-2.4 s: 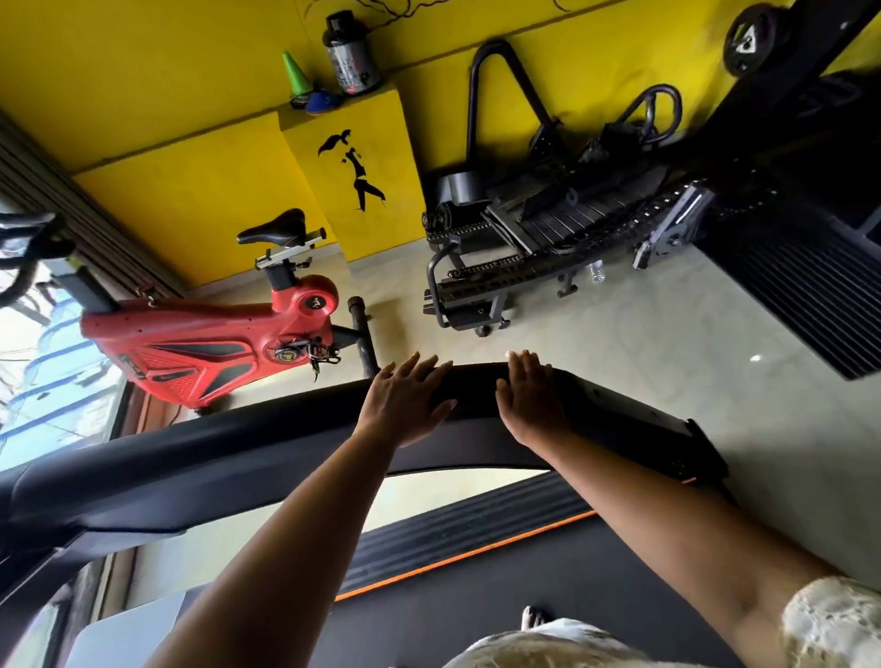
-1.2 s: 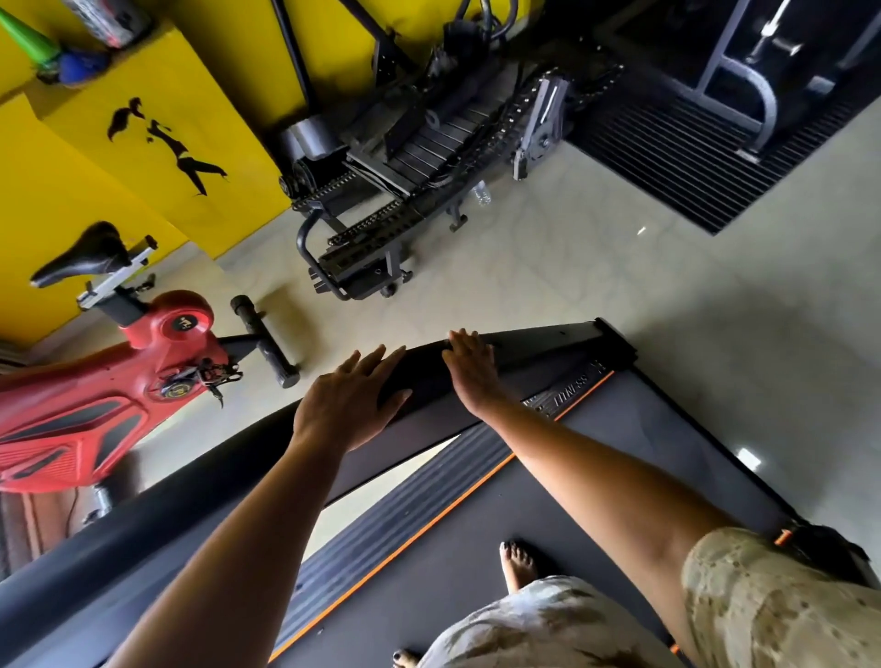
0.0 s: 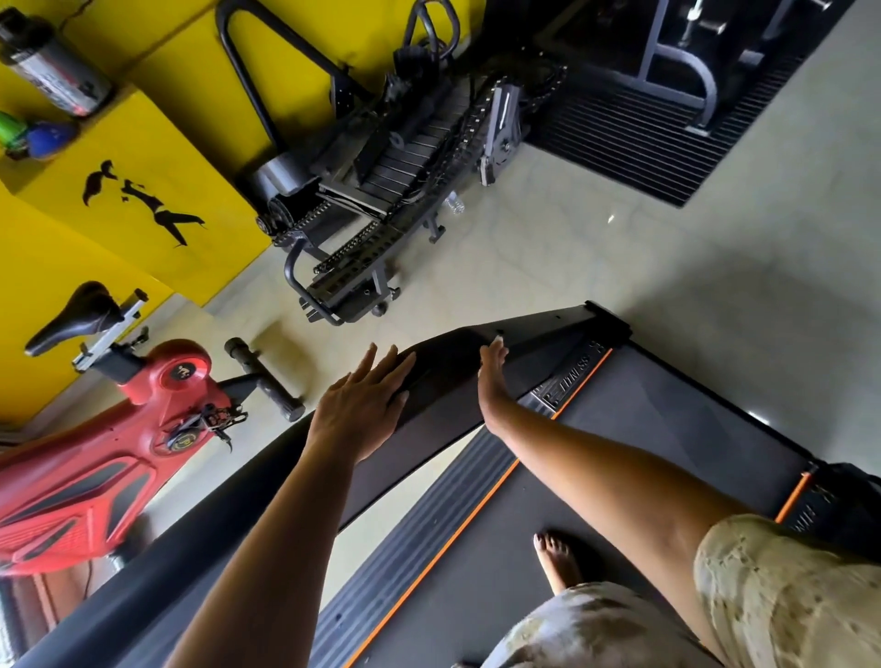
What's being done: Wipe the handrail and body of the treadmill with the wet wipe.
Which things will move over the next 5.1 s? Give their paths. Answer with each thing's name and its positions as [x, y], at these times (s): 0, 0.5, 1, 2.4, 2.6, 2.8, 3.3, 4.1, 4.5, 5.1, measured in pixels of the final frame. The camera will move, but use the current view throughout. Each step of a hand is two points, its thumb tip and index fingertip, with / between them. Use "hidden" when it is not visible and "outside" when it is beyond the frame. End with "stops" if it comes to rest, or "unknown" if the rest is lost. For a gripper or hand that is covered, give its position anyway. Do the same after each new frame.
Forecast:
white wet wipe: [500, 340] [398, 411] [411, 399] [222, 569] outside outside outside outside outside outside
left hand: [405, 386]/[411, 346] [345, 450]/[361, 401] [269, 517]/[290, 457] outside/[55, 644] outside outside outside outside outside outside
right hand: [482, 346]/[495, 340] [353, 454]/[396, 404] [362, 445]/[402, 400] outside/[201, 584] outside outside outside outside outside outside

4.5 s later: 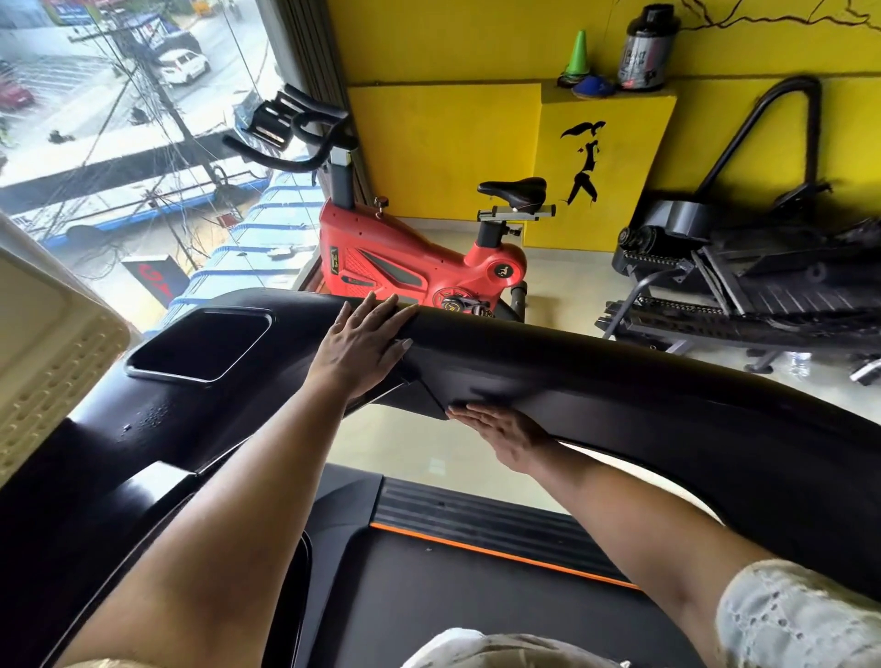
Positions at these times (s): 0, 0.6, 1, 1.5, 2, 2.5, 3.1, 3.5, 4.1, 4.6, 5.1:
white wet wipe: [450, 412] [467, 412] [470, 412] [471, 386] [475, 384] [462, 390] [489, 386] [492, 396] [538, 395] [527, 414] [518, 430]
left hand: [408, 339]/[411, 303] [433, 335]/[437, 303] [461, 334]/[469, 307] [460, 332]/[468, 308] [460, 333]/[468, 308] [459, 332]/[466, 308] [458, 334]/[465, 312] [469, 339]/[475, 314] [523, 349]/[537, 318] stops
right hand: [484, 434]/[446, 415] [499, 429]/[464, 415] [503, 430]/[468, 409] [518, 411]/[473, 391] [511, 407]/[471, 385] [498, 409]/[464, 387] [529, 412]/[491, 394] [533, 412]/[494, 396] [489, 416]/[522, 393] [526, 416]/[552, 432] [530, 465]/[521, 450]

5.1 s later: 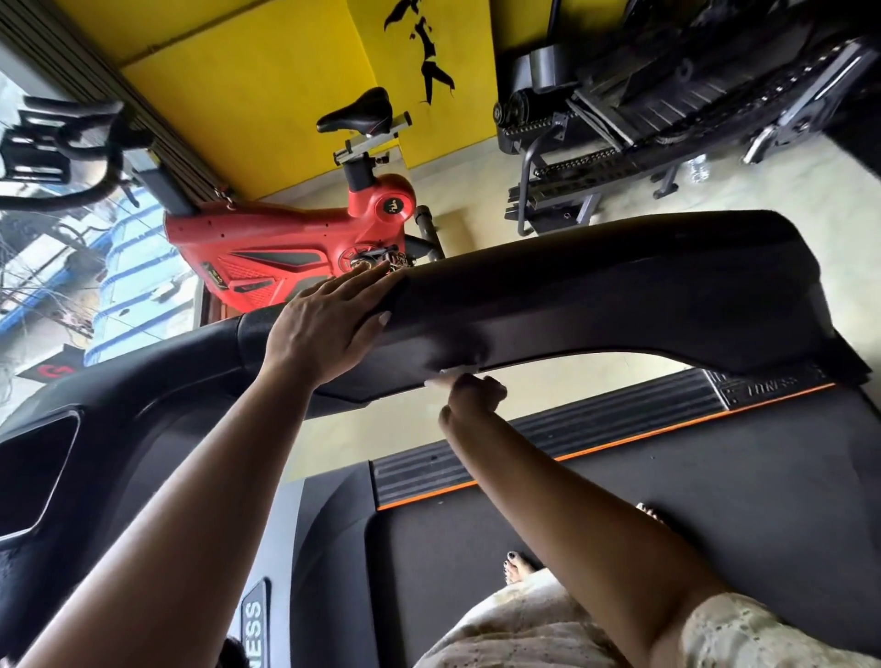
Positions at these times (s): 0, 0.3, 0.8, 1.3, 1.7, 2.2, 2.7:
white wet wipe: [443, 379] [434, 348] [479, 360] [533, 354] [509, 327] [541, 319] [605, 320]
left hand: [385, 309]/[394, 266] [385, 310]/[394, 266] [399, 309]/[411, 264] [501, 300]/[523, 252] stops
right hand: [467, 410]/[456, 396] [441, 339]/[449, 339] [494, 355]/[499, 344] [528, 356]/[528, 354] [468, 341]/[505, 326] [495, 335]/[526, 318] [563, 310]/[587, 310]

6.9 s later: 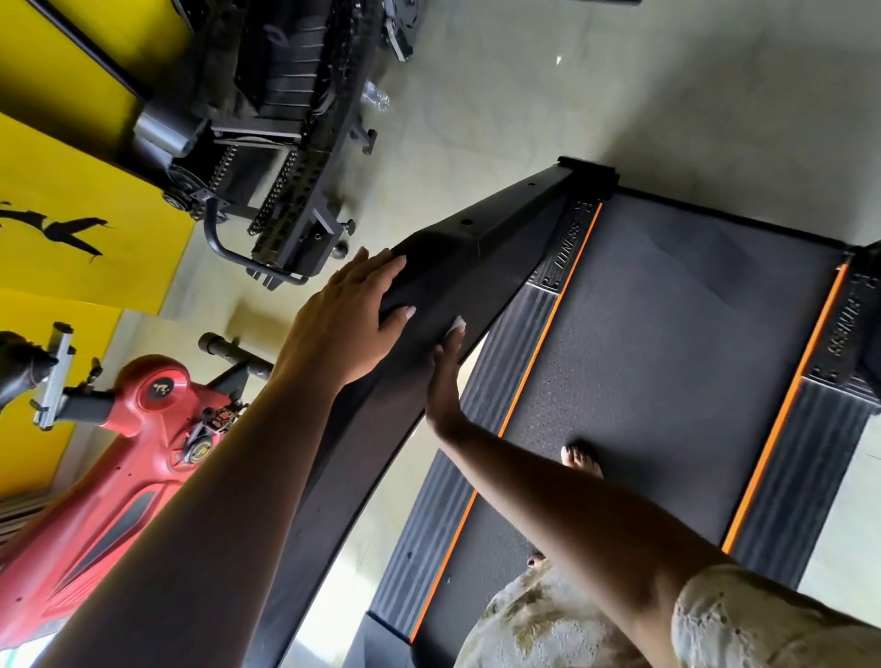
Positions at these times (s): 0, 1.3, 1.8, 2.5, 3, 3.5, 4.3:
white wet wipe: [456, 326] [424, 343] [376, 409] [461, 319] [487, 284] [463, 353] [465, 289]
left hand: [407, 298]/[397, 242] [405, 293]/[403, 246] [407, 294]/[404, 247] [426, 289]/[432, 239] [456, 283]/[464, 228] [460, 272]/[470, 226] [452, 236]/[463, 203]
right hand: [433, 335]/[444, 324] [420, 363]/[436, 325] [356, 464]/[373, 413] [448, 318]/[448, 300] [479, 274]/[467, 268] [462, 340]/[453, 330] [471, 293]/[464, 297]

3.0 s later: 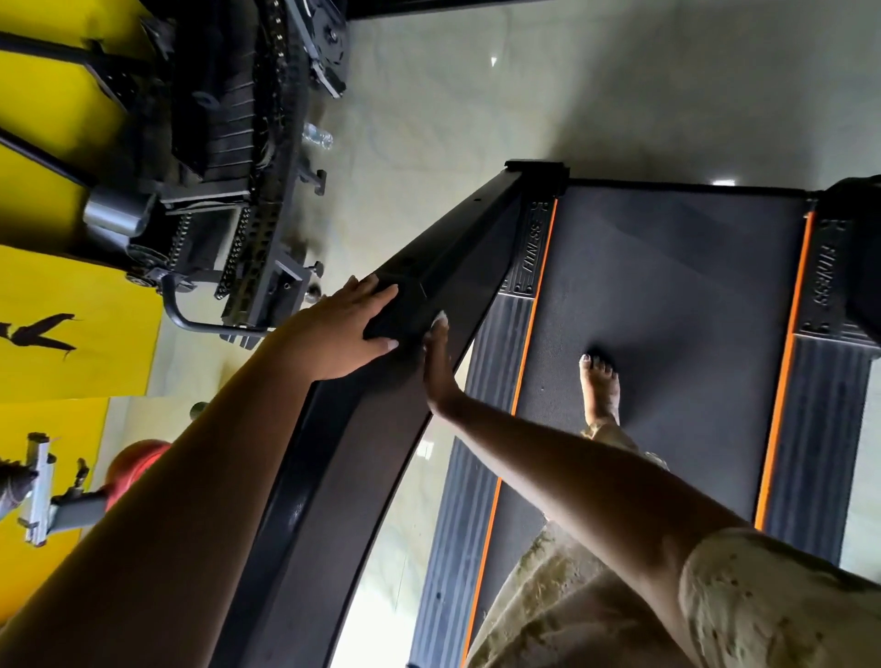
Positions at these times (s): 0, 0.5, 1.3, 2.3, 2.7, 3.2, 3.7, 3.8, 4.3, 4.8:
white wet wipe: [439, 321] [437, 390] [413, 336] outside hidden hidden outside outside outside outside
left hand: [397, 336]/[396, 275] [402, 321]/[405, 269] [378, 292]/[385, 253] outside outside outside outside outside outside outside
right hand: [425, 316]/[418, 306] [432, 378]/[423, 367] [419, 339]/[415, 343] outside unknown

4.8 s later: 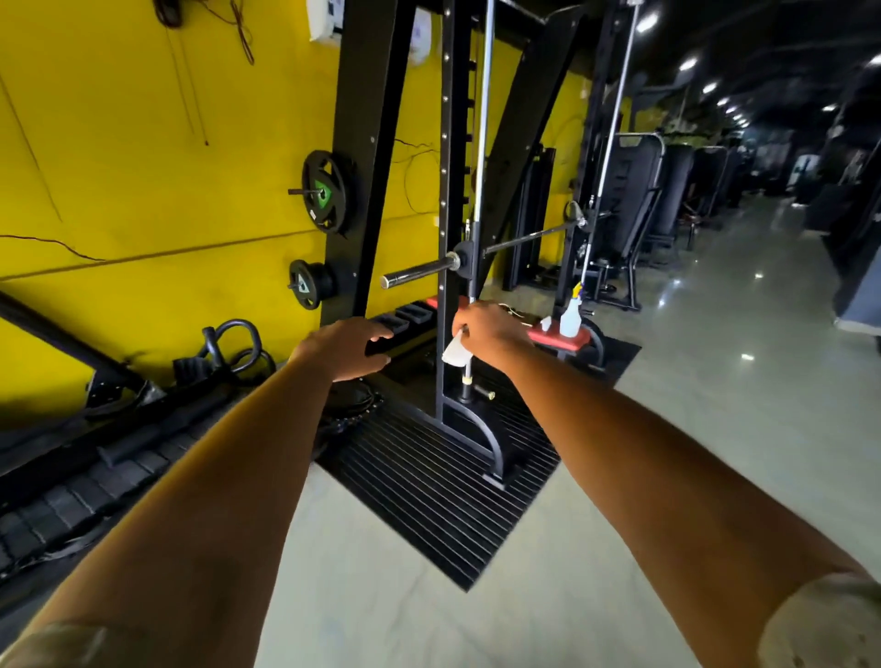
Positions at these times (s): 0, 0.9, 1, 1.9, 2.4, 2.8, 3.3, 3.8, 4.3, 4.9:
white wet wipe: [457, 351] [296, 311] [270, 310] [13, 350] outside outside hidden hidden hidden hidden
left hand: [387, 358]/[391, 330] [243, 325]/[243, 309] [219, 322]/[219, 306] outside outside outside unknown
right hand: [469, 330]/[455, 332] [295, 296]/[288, 302] [270, 294]/[264, 300] outside outside outside unknown

